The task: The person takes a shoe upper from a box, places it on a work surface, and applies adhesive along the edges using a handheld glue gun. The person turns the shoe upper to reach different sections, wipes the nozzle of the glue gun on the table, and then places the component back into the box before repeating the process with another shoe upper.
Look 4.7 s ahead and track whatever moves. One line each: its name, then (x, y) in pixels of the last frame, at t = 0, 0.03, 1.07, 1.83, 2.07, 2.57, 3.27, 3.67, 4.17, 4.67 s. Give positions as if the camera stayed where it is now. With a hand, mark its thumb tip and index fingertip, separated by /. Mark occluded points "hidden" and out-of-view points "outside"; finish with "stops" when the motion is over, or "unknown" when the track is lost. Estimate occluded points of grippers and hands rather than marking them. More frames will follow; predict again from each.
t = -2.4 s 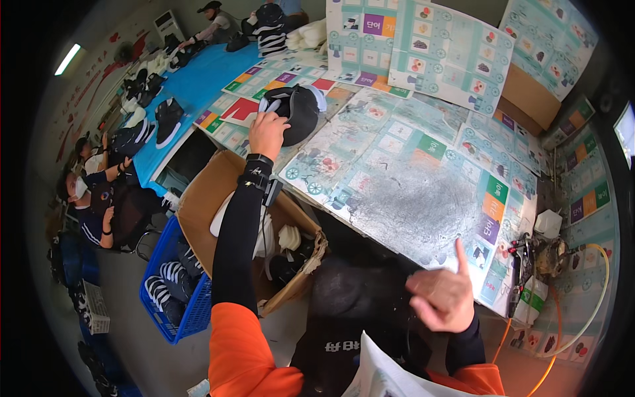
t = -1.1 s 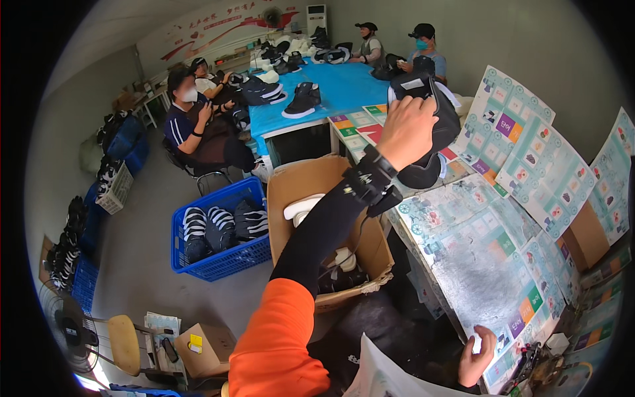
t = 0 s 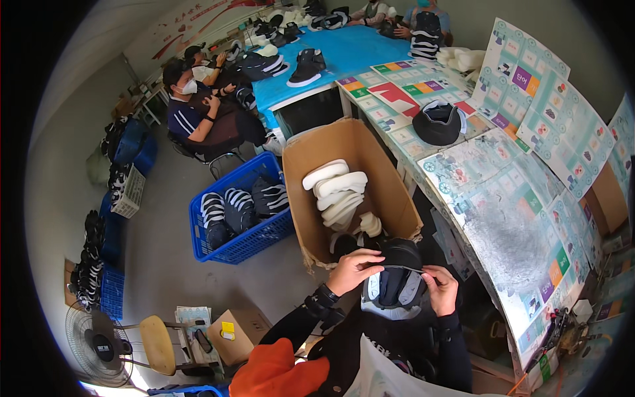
black shoe upper with white lining: (395, 280) (395, 280) (400, 289) (421, 277) (421, 278) (430, 280) (442, 261) (472, 241) (520, 248) (511, 207)
left hand: (380, 270)/(382, 258) (380, 269)/(382, 258) (387, 261)/(384, 262) (279, 198)/(288, 178) (310, 255)/(328, 162) (386, 182)/(384, 140) (318, 201)/(324, 200) (437, 210)/(449, 219) (509, 204)/(502, 213) (520, 171)/(513, 179)
right hand: (422, 276)/(424, 273) (422, 275)/(425, 273) (427, 273)/(426, 272) (467, 275)/(472, 249) (467, 270)/(472, 248) (476, 270)/(482, 252) (468, 253)/(474, 241) (471, 259)/(468, 251) (501, 292)/(490, 290) (537, 338)/(545, 334)

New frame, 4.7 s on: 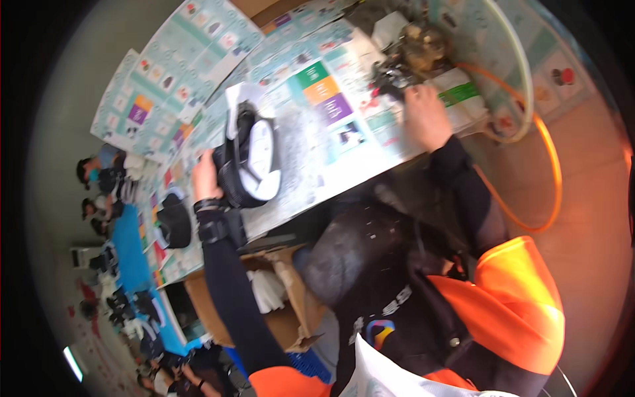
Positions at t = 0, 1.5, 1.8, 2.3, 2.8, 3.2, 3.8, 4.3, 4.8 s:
black and red glue spray gun: (397, 81) (311, 141) (312, 139) (301, 169) (312, 173) (316, 161) (314, 169) (300, 153) (302, 168)
left hand: (208, 148)/(219, 153) (213, 142)/(219, 154) (217, 140)/(223, 153) (218, 143)/(228, 155) (217, 146)/(228, 157) (216, 151)/(227, 162) (213, 156)/(220, 157) (206, 146)/(221, 135) (217, 153)/(222, 149)
right hand: (414, 111)/(412, 97) (331, 149)/(322, 145) (329, 145)/(321, 139) (317, 164)/(310, 159) (328, 175)/(318, 161) (332, 167)/(323, 157) (331, 167)/(321, 160) (316, 156)/(312, 153) (319, 169)/(318, 168)

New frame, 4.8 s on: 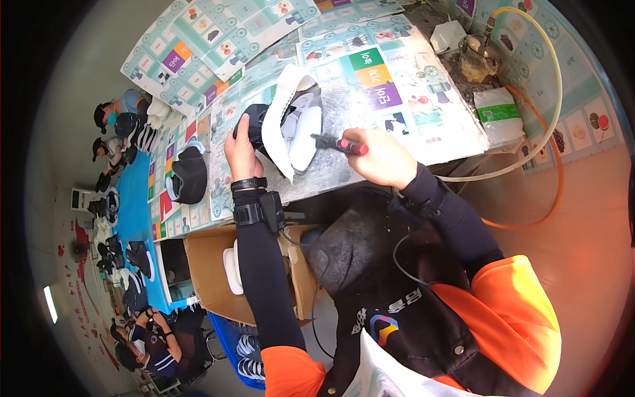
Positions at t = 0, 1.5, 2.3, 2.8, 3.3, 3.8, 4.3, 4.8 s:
black shoe upper with white lining: (283, 123) (282, 140) (271, 149) (294, 148) (298, 149) (297, 152) stops
black and red glue spray gun: (339, 145) (346, 138) (354, 136) (343, 142) (350, 140) (358, 139) (342, 158) (349, 163)
left hand: (246, 116)/(251, 114) (242, 127)/(251, 120) (239, 108)/(249, 112) (260, 113)/(260, 124) (263, 110)/(261, 122) (261, 115)/(259, 127) (256, 121)/(256, 133) (257, 121)/(256, 133)
right hand: (354, 151)/(352, 150) (365, 147)/(360, 146) (365, 157)/(361, 146) (358, 151)/(353, 151) (365, 147)/(363, 144) (368, 150)/(369, 148) (357, 172)/(350, 165) (366, 178)/(362, 175)

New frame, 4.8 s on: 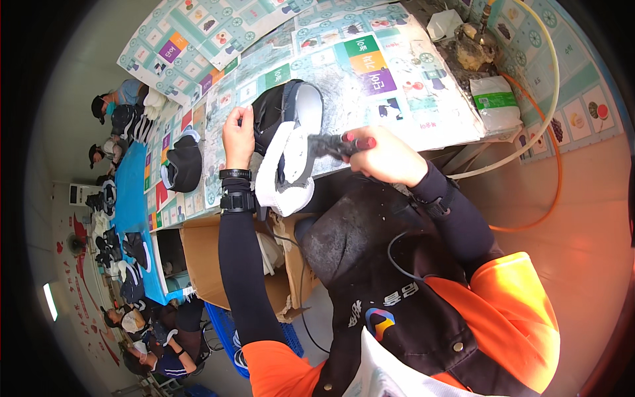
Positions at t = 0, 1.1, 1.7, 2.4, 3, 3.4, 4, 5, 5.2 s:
black shoe upper with white lining: (287, 142) (286, 140) (299, 130) (305, 91) (310, 91) (307, 87) (284, 71) (279, 86) (275, 100)
black and red glue spray gun: (339, 146) (346, 170) (407, 114) (405, 99) (368, 99) (379, 96) (381, 99) (374, 104) (369, 110)
left hand: (249, 107)/(249, 120) (246, 103)/(245, 116) (269, 123)/(260, 124) (321, 62)/(333, 54) (332, 58)/(340, 49) (335, 58)/(344, 49) (317, 68)/(320, 52) (308, 93)/(305, 81) (305, 115)/(300, 100)
right hand: (356, 161)/(353, 158) (362, 188)/(353, 184) (421, 137)/(406, 126) (412, 121)/(405, 112) (384, 112)/(380, 113) (394, 107)/(390, 104) (394, 110)/(392, 106) (385, 117)/(385, 112) (380, 126)/(379, 121)

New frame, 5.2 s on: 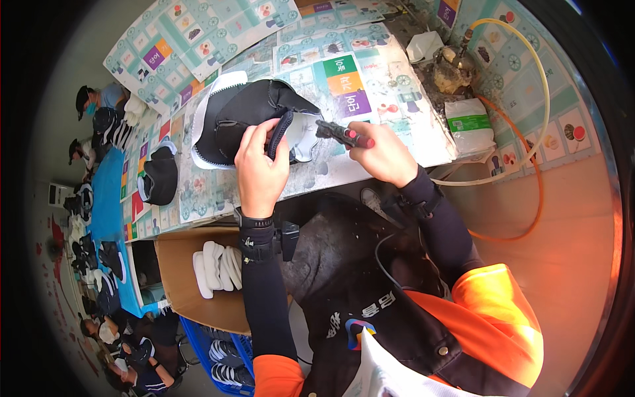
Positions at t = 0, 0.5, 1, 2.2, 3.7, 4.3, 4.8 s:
black shoe upper with white lining: (253, 121) (257, 136) (257, 153) (260, 157) (234, 164) (242, 141) (263, 128)
black and red glue spray gun: (343, 135) (346, 140) (343, 149) (343, 160) (425, 131) (398, 110) (378, 132)
left hand: (281, 137)/(277, 122) (284, 147)/(274, 141) (283, 172)/(273, 163) (288, 182)/(280, 171) (168, 201)/(179, 188) (212, 133)/(220, 134) (244, 110)/(242, 126)
right hand: (353, 150)/(353, 144) (357, 153)/(357, 148) (355, 163)/(354, 157) (361, 171)/(356, 164) (320, 129)/(319, 114) (407, 129)/(407, 118) (397, 139)/(387, 122)

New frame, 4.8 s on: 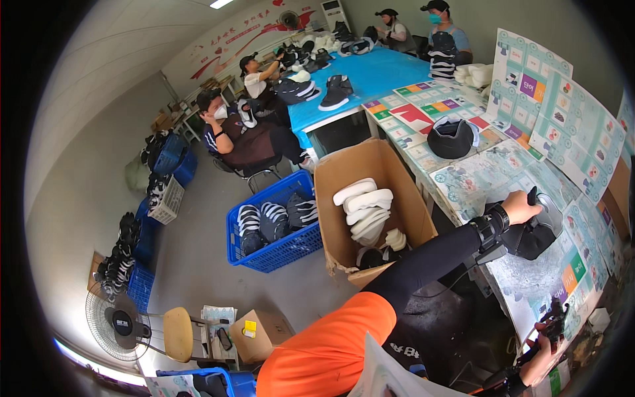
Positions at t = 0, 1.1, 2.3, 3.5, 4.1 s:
black shoe upper with white lining: (528, 228) (526, 224) (527, 225) (523, 210) (519, 222)
black and red glue spray gun: (553, 323) (559, 294) (557, 317) (540, 329) (521, 329)
left hand: (537, 207)/(523, 208) (530, 198)/(521, 202) (521, 187)/(512, 190) (534, 178)/(533, 171) (531, 193)/(533, 187)
right hand: (544, 336)/(552, 324) (535, 298)/(539, 295) (534, 326)/(541, 314) (516, 335)/(524, 327) (498, 339)/(508, 328)

